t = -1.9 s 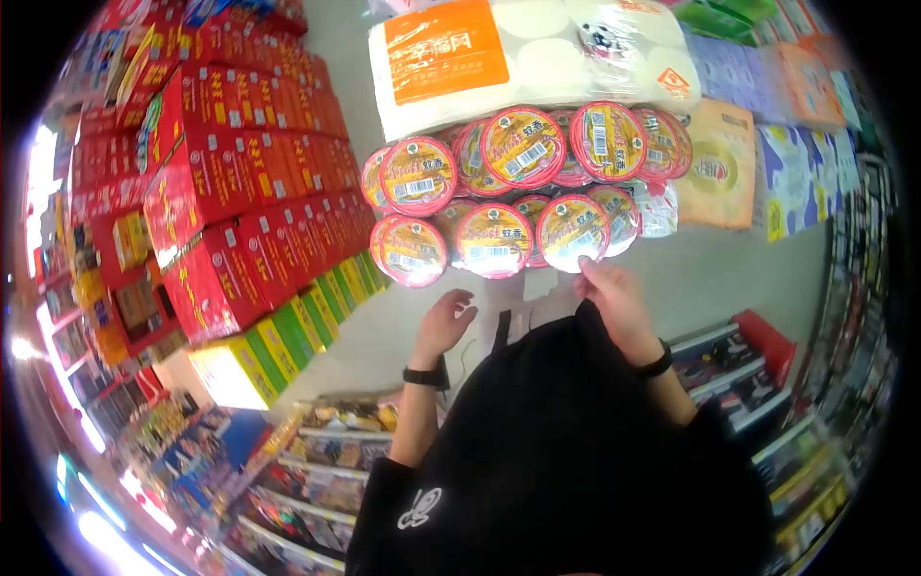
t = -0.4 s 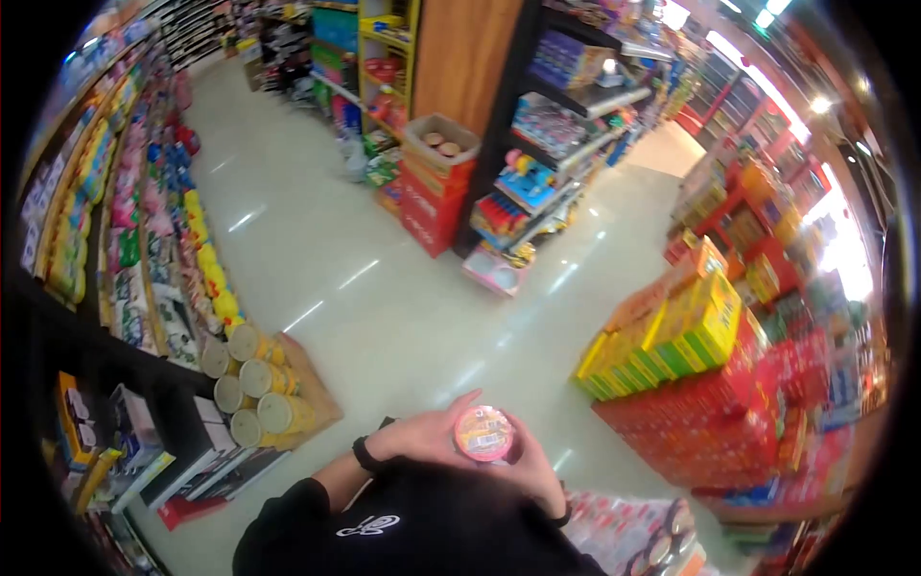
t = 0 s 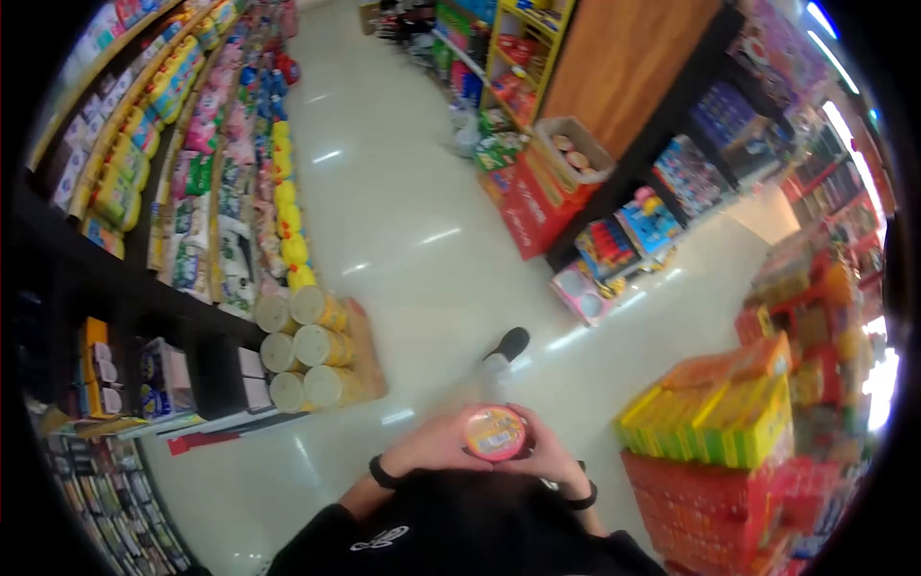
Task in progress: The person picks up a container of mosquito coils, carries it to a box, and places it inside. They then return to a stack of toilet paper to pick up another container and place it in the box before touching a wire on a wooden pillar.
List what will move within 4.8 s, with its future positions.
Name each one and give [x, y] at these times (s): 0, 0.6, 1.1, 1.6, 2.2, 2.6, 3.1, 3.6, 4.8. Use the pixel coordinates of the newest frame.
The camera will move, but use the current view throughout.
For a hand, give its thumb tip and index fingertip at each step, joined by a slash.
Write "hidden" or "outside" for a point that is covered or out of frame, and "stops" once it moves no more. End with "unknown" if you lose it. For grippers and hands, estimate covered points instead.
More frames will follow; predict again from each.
round pink mosquito coil container: [494, 432] [477, 190] [501, 137] [550, 123] [572, 148] [562, 165] stops
left hand: [490, 466]/[494, 410] [476, 211]/[466, 178] [497, 141]/[496, 128] [541, 120]/[555, 114] [561, 132]/[565, 135] [542, 104]/[546, 108] [527, 107]/[531, 112] [524, 105]/[528, 110] [525, 115]/[525, 121]
right hand: [496, 467]/[507, 408] [488, 204]/[493, 166] [502, 144]/[513, 129] [551, 124]/[565, 128] [571, 161]/[577, 168] [550, 153]/[553, 161] [550, 160]/[557, 161] [555, 155]/[560, 155] [557, 165]/[574, 169]

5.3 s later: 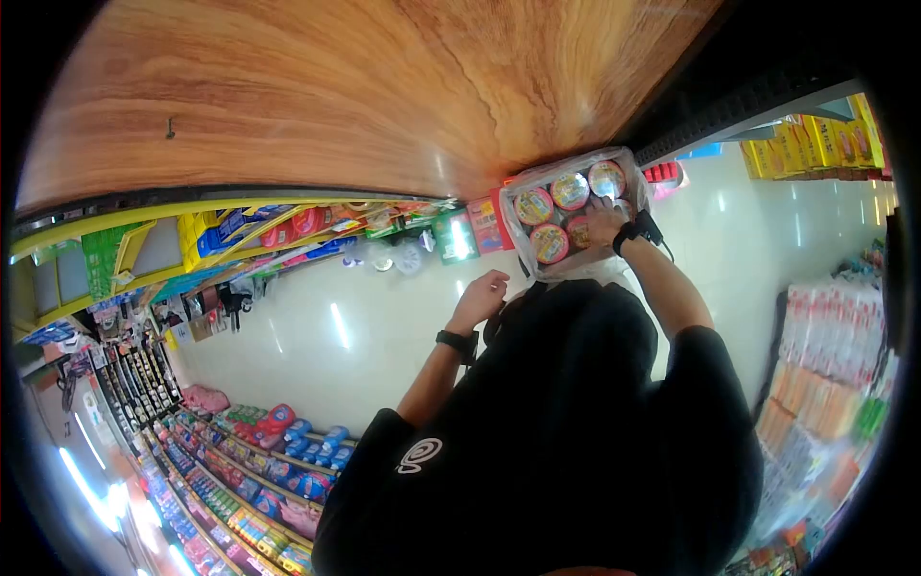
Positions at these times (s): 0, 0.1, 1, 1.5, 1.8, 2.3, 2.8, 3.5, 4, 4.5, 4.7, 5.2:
left hand: [503, 286]/[506, 280] [501, 284]/[503, 276] [498, 299]/[502, 292] [495, 311]/[497, 304] [480, 315]/[486, 308] [483, 322]/[488, 316] [497, 313]/[500, 308] [562, 302]/[558, 290] [710, 370]/[704, 364] [755, 399]/[752, 393] [771, 415]/[767, 410] [840, 358]/[836, 354]
right hand: [590, 227]/[591, 210] [588, 226]/[591, 209] [593, 240]/[583, 208] [602, 234]/[603, 217] [601, 230]/[599, 217] [595, 221]/[586, 208] [594, 213]/[588, 209] [637, 334]/[637, 329] [715, 346]/[711, 338] [727, 429]/[727, 424] [712, 429]/[712, 426] [780, 363]/[773, 360]

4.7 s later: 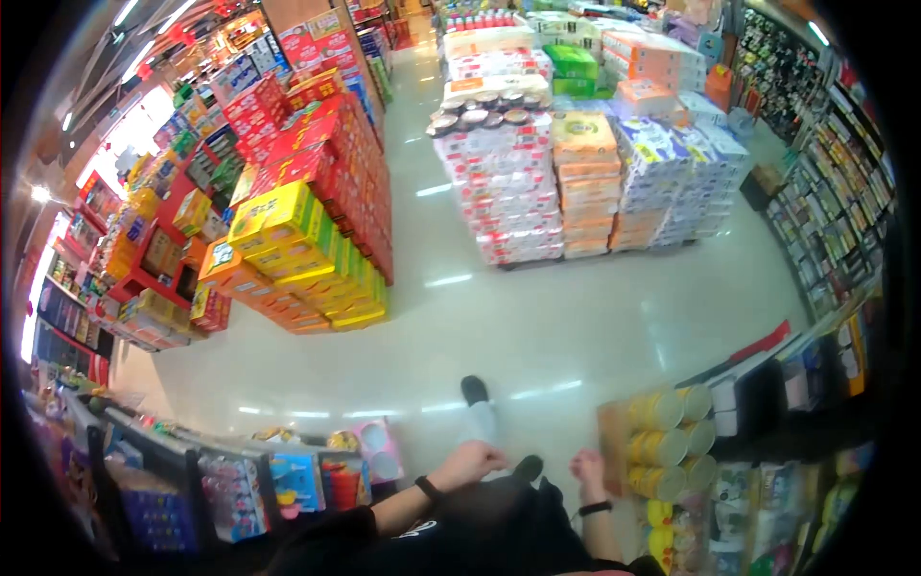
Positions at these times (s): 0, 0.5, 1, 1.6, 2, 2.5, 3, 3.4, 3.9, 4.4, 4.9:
round pink mosquito coil container: [443, 122] [443, 122] [443, 122] [443, 122] [443, 122] [443, 121] [437, 109] [436, 107] [471, 84] [475, 103] [495, 134]
left hand: [504, 465]/[504, 463] [451, 313]/[451, 315] [393, 339]/[394, 342] [450, 222]/[451, 227] [471, 169]/[469, 173] [445, 124]/[436, 108] [440, 99]/[433, 94] [435, 95]/[424, 93] [465, 77]/[454, 76] [470, 90]/[466, 94] [500, 133]/[487, 139]
right hand: [580, 453]/[578, 452] [498, 376]/[504, 374] [449, 302]/[437, 309] [536, 227]/[534, 229] [551, 187]/[549, 190] [513, 150]/[513, 149] [449, 102]/[449, 88] [441, 98]/[439, 94] [475, 67]/[469, 69] [488, 91]/[469, 90] [516, 108]/[476, 108]

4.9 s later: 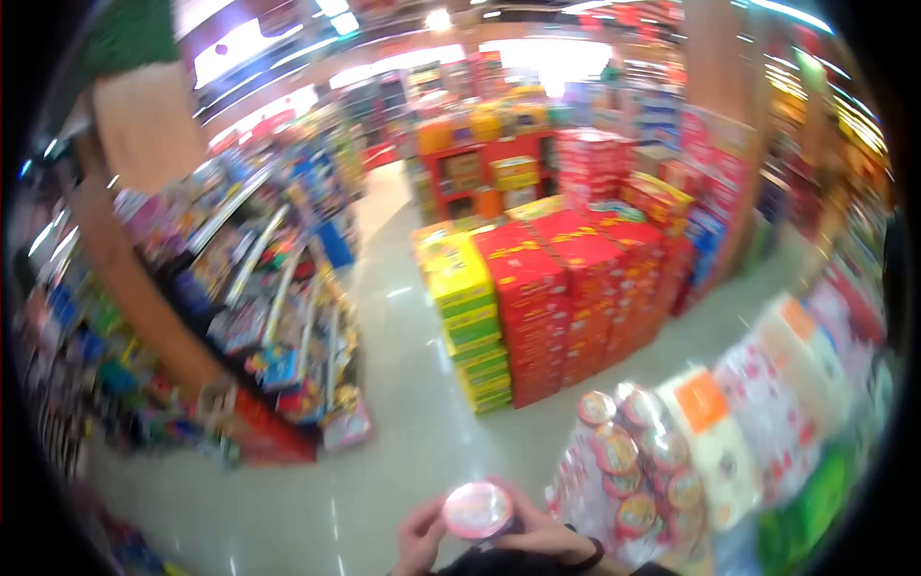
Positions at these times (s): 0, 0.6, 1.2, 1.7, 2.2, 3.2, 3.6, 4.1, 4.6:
round pink mosquito coil container: [478, 511] outside [283, 551] [237, 503] [237, 473] [180, 450] [187, 409] [216, 404] [229, 409]
left hand: [448, 518]/[449, 502] outside [254, 557]/[256, 558] [222, 515]/[228, 513] [217, 483]/[225, 479] [165, 454]/[171, 451] [175, 412]/[177, 410] [204, 402]/[203, 395] [216, 406]/[218, 397]
right hand: [490, 542]/[491, 480] outside/[321, 572] [279, 556]/[283, 537] [234, 494]/[233, 481] [229, 461]/[229, 450] [174, 433]/[178, 434] [183, 395]/[187, 395] [212, 402]/[220, 397] [222, 406]/[231, 404]

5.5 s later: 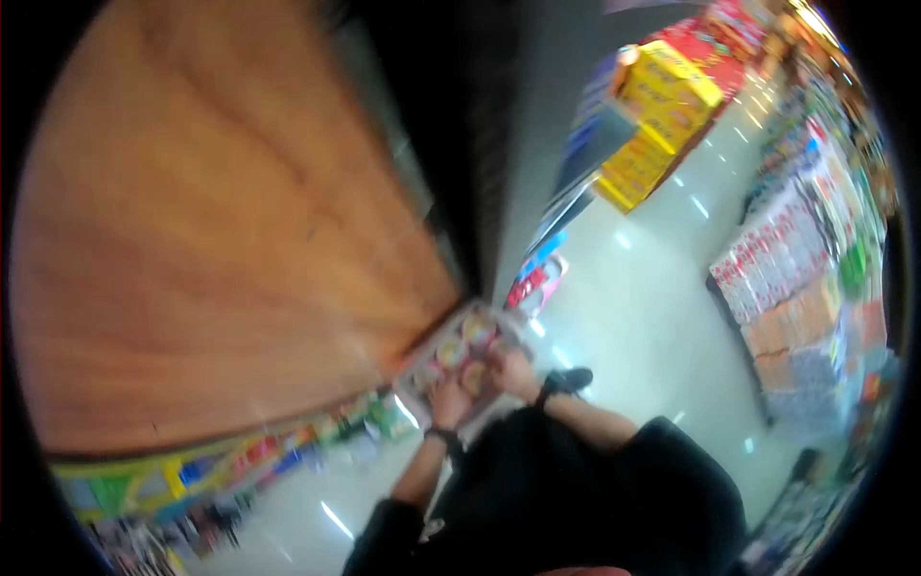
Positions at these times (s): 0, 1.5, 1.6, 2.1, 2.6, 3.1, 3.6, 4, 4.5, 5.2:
round pink mosquito coil container: hidden [817, 213] [817, 213] [817, 213] [817, 213] [817, 214] [820, 217] [827, 215] [826, 232] [796, 293]
left hand: [468, 388]/[459, 370] [731, 241]/[726, 245] [737, 230]/[733, 231] [770, 222]/[766, 220] [801, 213]/[797, 212] [819, 211]/[822, 199] [826, 210]/[824, 202] [836, 218]/[828, 202] [842, 236]/[829, 220] [814, 309]/[802, 294]
right hand: [496, 366]/[494, 358] [733, 337]/[729, 337] [735, 331]/[732, 331] [761, 291]/[757, 291] [810, 265]/[807, 266] [826, 225]/[832, 218] [828, 219]/[830, 216] [838, 218]/[839, 207] [839, 241]/[832, 218] [818, 296]/[804, 282]

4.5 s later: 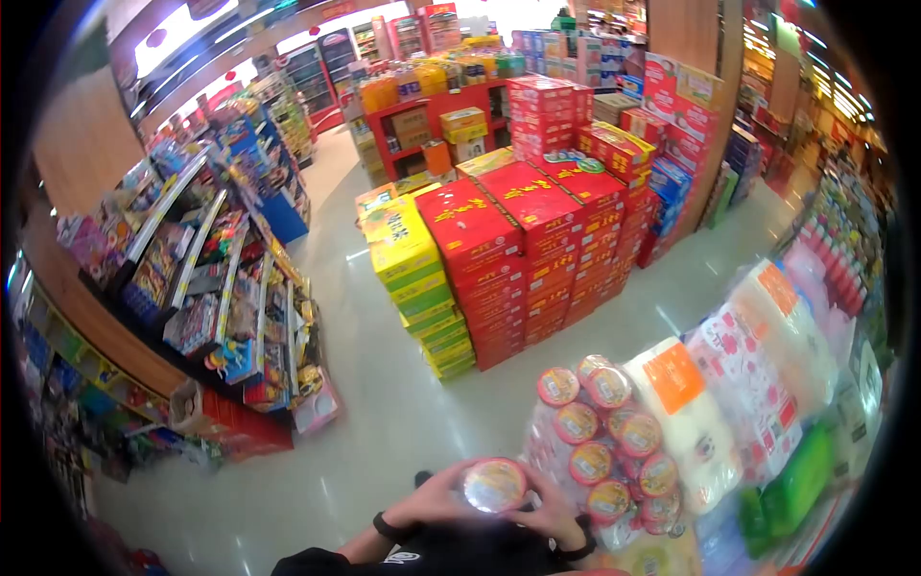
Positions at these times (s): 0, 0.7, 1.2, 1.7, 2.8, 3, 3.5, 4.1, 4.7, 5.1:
round pink mosquito coil container: [494, 485] [292, 498] [243, 517] [193, 458] [174, 435] [178, 421] [202, 401] [213, 414] [195, 404] hidden
left hand: [489, 513]/[488, 464] [277, 522]/[271, 492] [233, 530]/[224, 512] [184, 458]/[179, 451] [164, 441]/[160, 430] [168, 426]/[165, 416] [199, 408]/[203, 403] [197, 406]/[202, 404] [187, 401]/[192, 406] [208, 413]/[206, 426]
right hand: [501, 518]/[516, 464] [283, 516]/[277, 484] [235, 520]/[227, 499] [189, 455]/[184, 443] [168, 429]/[169, 422] [173, 415]/[174, 409] [190, 392]/[190, 388] [210, 413]/[213, 411] [202, 434]/[208, 433] [217, 459]/[224, 457]

